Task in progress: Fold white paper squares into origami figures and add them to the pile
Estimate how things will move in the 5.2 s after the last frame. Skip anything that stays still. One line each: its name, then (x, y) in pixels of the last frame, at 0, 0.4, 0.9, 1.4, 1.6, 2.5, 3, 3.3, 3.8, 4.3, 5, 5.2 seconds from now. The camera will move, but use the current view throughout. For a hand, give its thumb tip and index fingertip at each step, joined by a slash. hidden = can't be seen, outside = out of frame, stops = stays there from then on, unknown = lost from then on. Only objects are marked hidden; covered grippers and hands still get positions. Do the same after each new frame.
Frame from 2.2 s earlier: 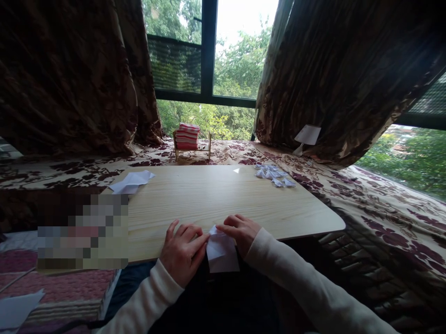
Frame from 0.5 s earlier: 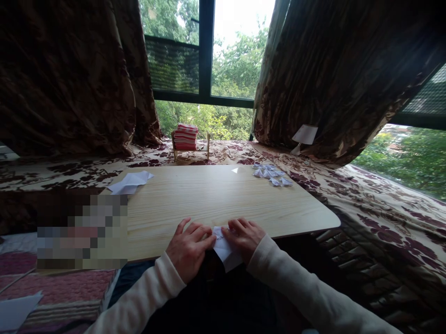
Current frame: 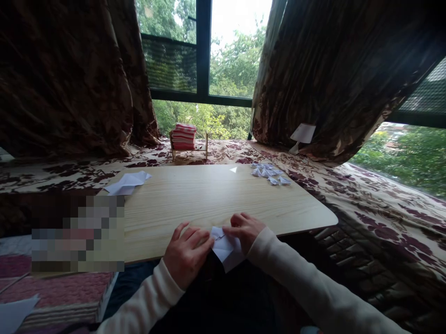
white origami paper sheet: (226, 250) (230, 257) (221, 252) (207, 271) (205, 272) (210, 260) (215, 248) (215, 265) (220, 266) (217, 270) (219, 271) (219, 276)
left hand: (208, 245)/(217, 241) (200, 260)/(207, 255) (213, 255)/(218, 249) (205, 248)/(213, 244) (205, 247)/(213, 246) (206, 251)/(211, 253) (203, 258)/(210, 248) (200, 240)/(211, 254) (208, 239)/(216, 248) (209, 243)/(210, 254) (210, 247)/(206, 256) (210, 250)/(204, 258)
right hand: (231, 233)/(221, 230) (224, 238)/(224, 234) (225, 239)/(227, 227) (220, 244)/(210, 241) (219, 246)/(210, 247) (217, 242)/(213, 251) (224, 240)/(224, 238) (224, 238)/(219, 243) (221, 236)/(211, 236) (214, 240)/(212, 251) (218, 253)/(220, 256) (216, 255)/(222, 261)

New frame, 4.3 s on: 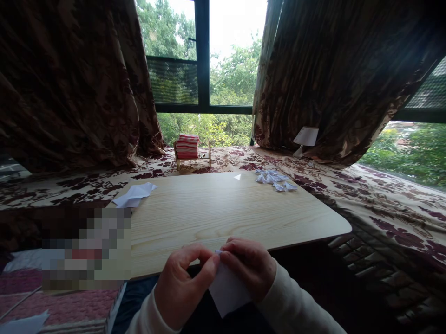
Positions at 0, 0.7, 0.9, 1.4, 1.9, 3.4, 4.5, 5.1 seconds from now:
white origami paper sheet: (226, 288) (228, 289) (228, 295) (230, 292) (230, 295) (229, 283) (216, 245) (220, 243)
left hand: (217, 258)/(218, 269) (218, 263)/(214, 272) (218, 266)/(212, 275) (214, 266)/(211, 275) (215, 271)/(213, 282) (214, 255)/(214, 271) (209, 248)/(214, 245) (210, 252)/(217, 253)
right hand: (221, 255)/(220, 266) (226, 269)/(228, 272) (224, 271)/(230, 278) (234, 261)/(227, 263) (236, 269)/(231, 274) (234, 248)/(232, 259) (216, 255)/(218, 259) (223, 256)/(223, 264)

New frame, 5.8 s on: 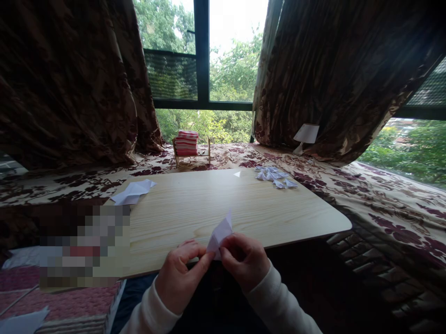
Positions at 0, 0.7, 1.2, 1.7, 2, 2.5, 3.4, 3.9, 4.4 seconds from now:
white origami paper sheet: (220, 235) (220, 235) (215, 234) (217, 230) (217, 232) (223, 234) (219, 260) (227, 267) (225, 264)
left hand: (214, 254)/(215, 265) (212, 254)/(212, 271) (213, 251)/(215, 260) (215, 251)/(217, 259) (216, 250)/(217, 263) (201, 228)/(201, 244) (202, 236)/(207, 236) (211, 243)/(211, 234) (210, 246)/(211, 245)
right hand: (224, 249)/(224, 255) (225, 252)/(224, 258) (227, 243)/(224, 247) (218, 250)/(217, 256) (226, 237)/(227, 258) (239, 240)/(240, 254) (226, 235)/(227, 233) (226, 237)/(225, 234) (226, 243)/(222, 237)

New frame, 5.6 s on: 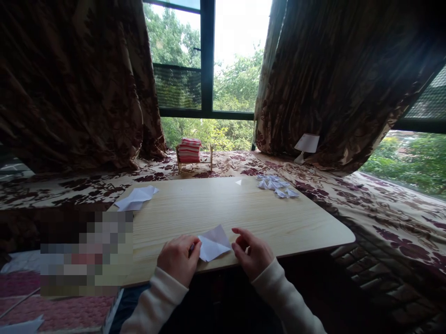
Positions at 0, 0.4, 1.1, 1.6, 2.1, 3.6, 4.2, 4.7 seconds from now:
white origami paper sheet: (213, 243) (209, 243) (215, 247) (213, 249) (216, 251) (219, 257) stops
left hand: (199, 243)/(199, 246) (200, 271)/(206, 258) (222, 288)/(222, 261) (205, 263)/(204, 248) (207, 245)/(208, 248) (210, 252)/(214, 252) (217, 267)/(220, 254) (215, 267)/(219, 254)
right hand: (235, 245)/(232, 231) (230, 234)/(229, 232) (233, 248)/(233, 252) (224, 245)/(224, 249) (225, 245)/(221, 243) (225, 256)/(222, 256) (225, 261)/(218, 254) (230, 259)/(220, 255)

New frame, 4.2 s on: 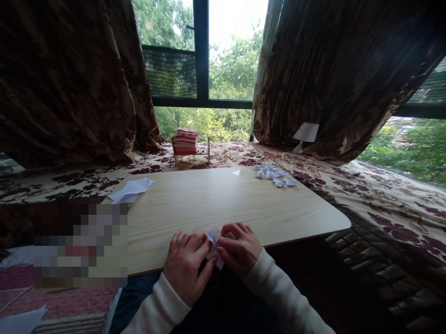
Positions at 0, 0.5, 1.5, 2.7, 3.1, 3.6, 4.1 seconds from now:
left hand: (212, 256)/(215, 244) (211, 256)/(214, 244) (219, 263)/(222, 243) (207, 250)/(215, 241) (216, 271)/(218, 247) (229, 272)/(224, 245) (225, 273)/(223, 242)
right hand: (220, 250)/(214, 244) (226, 248)/(216, 244) (220, 239)/(217, 238) (230, 245)/(220, 244) (228, 247)/(219, 245) (228, 239)/(215, 237) (221, 245)/(214, 239)

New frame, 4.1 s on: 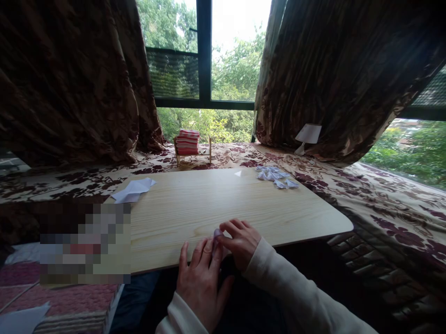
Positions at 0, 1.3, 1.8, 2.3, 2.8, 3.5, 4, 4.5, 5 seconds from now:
left hand: (227, 273)/(225, 242) (227, 273)/(223, 244) (228, 271)/(223, 243) (224, 270)/(219, 246) (223, 271)/(220, 249) (219, 269)/(221, 246) (220, 267)/(222, 248) stops
right hand: (223, 245)/(216, 239) (216, 245)/(210, 240) (218, 243)/(210, 241) (217, 245)/(211, 245) (220, 250)/(215, 241) (223, 241)/(217, 241) (225, 244)/(221, 239) (224, 244)/(225, 247) (225, 247)/(221, 242)

